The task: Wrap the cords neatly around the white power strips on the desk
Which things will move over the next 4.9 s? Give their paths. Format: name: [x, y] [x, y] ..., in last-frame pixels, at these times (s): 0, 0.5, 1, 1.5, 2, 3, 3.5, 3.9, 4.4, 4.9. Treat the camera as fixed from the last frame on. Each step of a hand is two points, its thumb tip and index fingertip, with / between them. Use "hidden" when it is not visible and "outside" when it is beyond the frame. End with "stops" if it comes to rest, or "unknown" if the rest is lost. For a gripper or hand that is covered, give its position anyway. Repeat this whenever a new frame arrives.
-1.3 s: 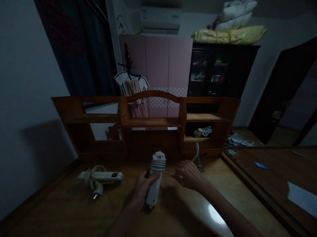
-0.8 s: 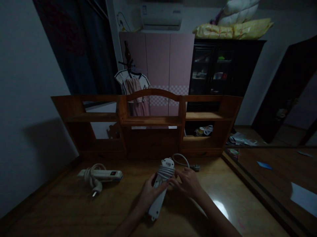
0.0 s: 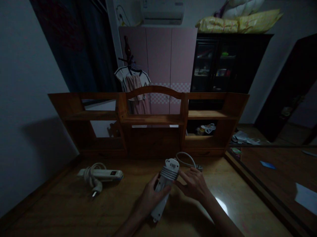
white power strip with grey cord: [165, 188] [165, 185] [164, 185] [159, 178] [149, 172] [168, 188] [183, 213] [173, 192] [143, 166] [155, 172]
left hand: [170, 185]/[167, 174] [170, 189]/[159, 164] [169, 191]/[159, 166] [164, 182]/[153, 167] [154, 173]/[146, 162] [171, 194]/[178, 182] [174, 218]/[184, 208] [167, 196]/[172, 182] [145, 171]/[136, 157] [154, 179]/[153, 162]
right hand: [177, 181]/[177, 173] [176, 180]/[177, 172] [175, 180]/[176, 172] [175, 181]/[178, 178] [179, 175]/[183, 178] [179, 189]/[188, 188] [179, 184]/[190, 189] [178, 182]/[175, 184] [170, 187]/[169, 188] [181, 173]/[179, 169]

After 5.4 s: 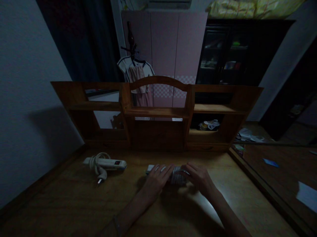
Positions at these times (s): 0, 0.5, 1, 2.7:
white power strip with grey cord: [170, 174] [184, 192] [176, 182] [190, 163]
left hand: [165, 178]/[175, 167] [177, 195]/[187, 188] [168, 187]/[176, 178] [192, 164]/[183, 149]
right hand: [182, 173]/[182, 171] [188, 178]/[187, 175] [183, 172]/[180, 174] [198, 158]/[197, 150]

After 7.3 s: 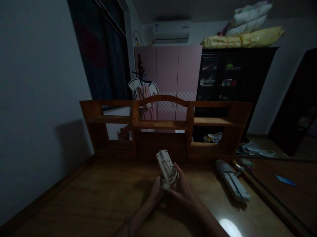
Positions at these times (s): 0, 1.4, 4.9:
white power strip with cream cord: [166, 169] [176, 173] [166, 171]
left hand: [171, 182]/[172, 179] [171, 185]/[170, 166] [167, 175]/[162, 165]
right hand: [170, 190]/[175, 165] [181, 178]/[173, 173] [192, 168]/[191, 163]

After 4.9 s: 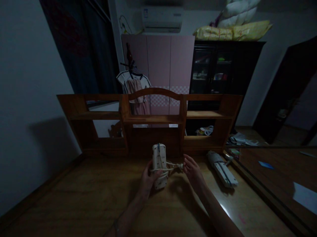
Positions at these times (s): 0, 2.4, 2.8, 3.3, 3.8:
white power strip with cream cord: [159, 166] [160, 176] [164, 172] [166, 166] [161, 173]
left hand: [160, 170]/[156, 160] [156, 168]/[160, 167] [163, 170]/[162, 162] [152, 166]/[160, 163] [159, 177]/[163, 169]
right hand: [185, 161]/[184, 156] [168, 178]/[167, 175] [173, 173]/[172, 170] [174, 171]/[171, 166] [171, 175]/[168, 174]

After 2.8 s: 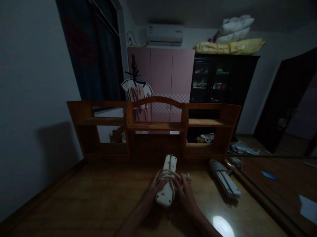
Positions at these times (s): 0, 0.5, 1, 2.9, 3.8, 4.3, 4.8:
white power strip with cream cord: [167, 180] [168, 173] [164, 180] [162, 183] [163, 185] [154, 175] [152, 171]
left hand: [166, 178]/[164, 169] [155, 173]/[163, 170] [161, 185]/[165, 177] [152, 183]/[163, 169] [156, 188]/[163, 168] [148, 175]/[153, 162] [147, 172]/[151, 165]
right hand: [175, 181]/[175, 177] [177, 179]/[173, 174] [174, 183]/[171, 182] [188, 169]/[183, 168] [182, 174]/[178, 170] [189, 173]/[182, 170] unknown

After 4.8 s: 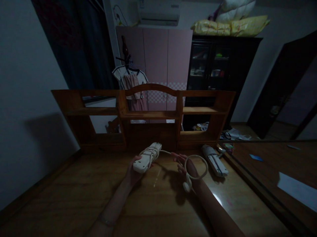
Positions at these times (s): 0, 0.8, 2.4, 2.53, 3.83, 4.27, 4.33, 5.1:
white power strip with cream cord: [148, 157] [157, 159] hidden [128, 182] [150, 206] [118, 158] [116, 162] [93, 172]
left hand: [142, 158]/[147, 152] [155, 174]/[155, 153] unknown

